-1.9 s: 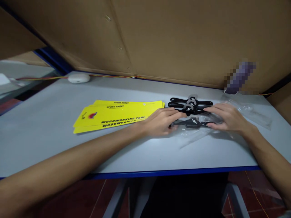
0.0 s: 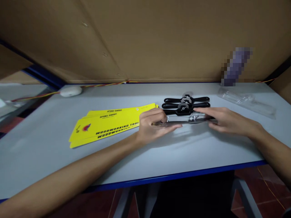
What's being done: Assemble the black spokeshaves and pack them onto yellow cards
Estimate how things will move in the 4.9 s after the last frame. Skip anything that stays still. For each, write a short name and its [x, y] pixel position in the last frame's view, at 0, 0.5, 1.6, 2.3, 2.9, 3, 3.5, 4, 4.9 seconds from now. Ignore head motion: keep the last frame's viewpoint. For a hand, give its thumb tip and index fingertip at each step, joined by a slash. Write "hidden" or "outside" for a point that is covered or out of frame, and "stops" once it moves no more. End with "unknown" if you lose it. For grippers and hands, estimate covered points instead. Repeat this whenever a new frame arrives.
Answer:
black spokeshave: [193, 121] [200, 125] [204, 124] [212, 124] [212, 126] [212, 125] [212, 125] [206, 132] [212, 113]
clear plastic blister shell: [189, 121] [199, 127] [204, 127] [209, 125] [210, 129] [210, 129] [210, 129] [208, 135] [214, 115]
yellow backing card: [113, 126] [113, 126] [139, 127] [135, 122] [141, 130] [140, 130] [141, 130] [143, 124] [165, 122]
left hand: [182, 124]/[162, 128] [169, 115]/[167, 104] [178, 130]/[172, 124] [176, 123]/[178, 107] [180, 129]/[180, 111] [180, 129]/[179, 109] [180, 130]/[178, 111] [188, 135]/[191, 116] [135, 81]/[145, 91]
right hand: [209, 121]/[192, 110] [208, 127]/[197, 128] [196, 118]/[195, 115] [202, 118]/[201, 113] [201, 120]/[204, 118] [201, 119]/[204, 117] [201, 116]/[206, 118] [189, 127]/[193, 128] [224, 104]/[226, 103]

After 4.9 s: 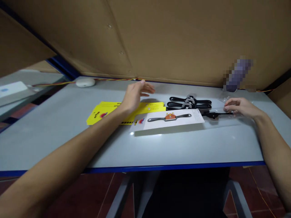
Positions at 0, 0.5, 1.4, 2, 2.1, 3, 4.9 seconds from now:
black spokeshave: [213, 115] [213, 119] [205, 118] [213, 120] [213, 120] hidden [140, 86]
clear plastic blister shell: [214, 117] [214, 122] [207, 122] [215, 126] [215, 126] hidden [140, 86]
yellow backing card: [167, 120] [166, 119] [167, 119] [173, 117] [172, 116] [183, 120] [140, 88]
left hand: [146, 79]/[153, 89] [153, 90]/[157, 97] [142, 87]/[147, 94] [134, 76]/[145, 88] [132, 72]/[147, 87] [149, 85]/[163, 95] [135, 89]/[137, 91]
right hand: [225, 108]/[226, 107] [239, 116]/[235, 112] [217, 118]/[214, 113] [224, 123]/[224, 116] [224, 122]/[224, 115] [205, 122]/[205, 115] [243, 105]/[246, 101]

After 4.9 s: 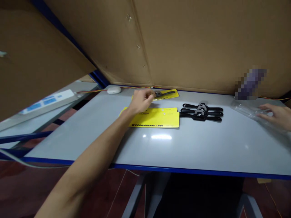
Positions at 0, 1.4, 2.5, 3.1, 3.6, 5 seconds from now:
black spokeshave: [200, 116] [203, 122] [222, 109] [220, 112] [212, 124] [216, 127]
clear plastic blister shell: [250, 113] [201, 121] [217, 110] [219, 112] [212, 127] [214, 129]
yellow backing card: [150, 119] [150, 119] [150, 119] [143, 120] [136, 121] [156, 112]
left hand: [153, 96]/[154, 98] [185, 122]/[191, 121] [179, 115]/[183, 109] [178, 115]/[176, 109] [176, 106]/[169, 107] [182, 119]/[175, 109]
right hand: [256, 114]/[259, 109] [210, 128]/[203, 112] [228, 112]/[224, 97] [218, 110]/[216, 113] [210, 122]/[204, 118] [217, 121]/[216, 125]

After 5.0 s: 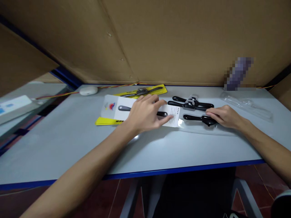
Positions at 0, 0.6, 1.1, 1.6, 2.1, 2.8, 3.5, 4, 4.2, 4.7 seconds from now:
black spokeshave: [208, 121] [207, 120] [207, 123] [206, 121] [199, 127] [193, 127] hidden hidden hidden hidden
clear plastic blister shell: [206, 123] [206, 123] [206, 126] [205, 124] [201, 131] [197, 130] [209, 136] hidden hidden hidden
yellow backing card: [140, 111] [143, 113] [149, 115] [144, 115] [153, 123] [151, 127] [170, 130] [177, 128] [178, 128] [178, 123]
left hand: [172, 115]/[164, 106] [175, 116]/[164, 110] [177, 121]/[166, 114] [177, 115]/[164, 112] [189, 125]/[176, 118] [189, 130]/[171, 119] [194, 129]/[180, 123] [191, 128]/[176, 124] [191, 129]/[177, 125] [187, 124]/[175, 120]
right hand: [208, 114]/[207, 118] [208, 114]/[207, 117] [207, 116]/[206, 118] [207, 116]/[204, 116] [200, 122]/[198, 121] [199, 133]/[193, 127] [195, 131]/[198, 135] [200, 133]/[196, 131] [200, 133]/[199, 132] [201, 123]/[196, 118]

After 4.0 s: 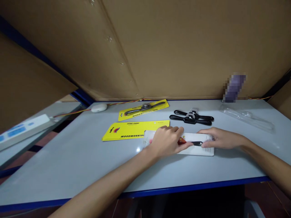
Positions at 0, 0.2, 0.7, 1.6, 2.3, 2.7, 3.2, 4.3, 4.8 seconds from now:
black spokeshave: [190, 120] [190, 120] [190, 120] [190, 120] [190, 120] [194, 125] [195, 126] [202, 113] [203, 116]
clear plastic blister shell: hidden hidden hidden [240, 113] [220, 103] [192, 124] [194, 125] [202, 103] [202, 117]
yellow backing card: [179, 143] [180, 143] [179, 137] [141, 104] [139, 106] stops
left hand: [193, 142]/[178, 138] [192, 143]/[178, 138] [188, 137]/[177, 133] [146, 107]/[145, 100] [176, 126]/[178, 116] [179, 134]/[185, 130] [178, 134]/[183, 133] [164, 116]/[167, 107] [169, 120]/[166, 118]
right hand: [201, 147]/[198, 145] [202, 147]/[200, 145] [202, 136]/[197, 131] [233, 113]/[237, 111] [222, 110]/[229, 103] [200, 130]/[196, 119] [204, 127]/[201, 113] [207, 127]/[204, 125] [206, 130]/[198, 126]

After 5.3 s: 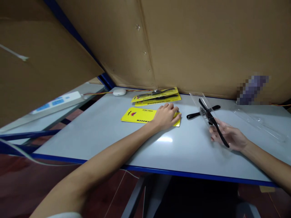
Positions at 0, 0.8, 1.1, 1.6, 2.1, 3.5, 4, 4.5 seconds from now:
black spokeshave: [211, 117] [210, 130] [214, 134] [213, 132] [211, 125] [210, 126] [209, 125] [210, 121]
clear plastic blister shell: [210, 119] [209, 134] [213, 134] [210, 133] [209, 125] [211, 129] stops
left hand: [180, 114]/[177, 112] [180, 114]/[177, 113] [181, 114]/[177, 113] [181, 115]/[178, 114] [183, 113]/[185, 110] [195, 126]/[195, 123] [195, 126]/[196, 122] [194, 126]/[196, 120]
right hand: [220, 131]/[208, 121] [214, 138]/[204, 128] [220, 139]/[211, 130] [221, 134]/[212, 124] [214, 136]/[209, 124] [223, 130]/[220, 125] unknown

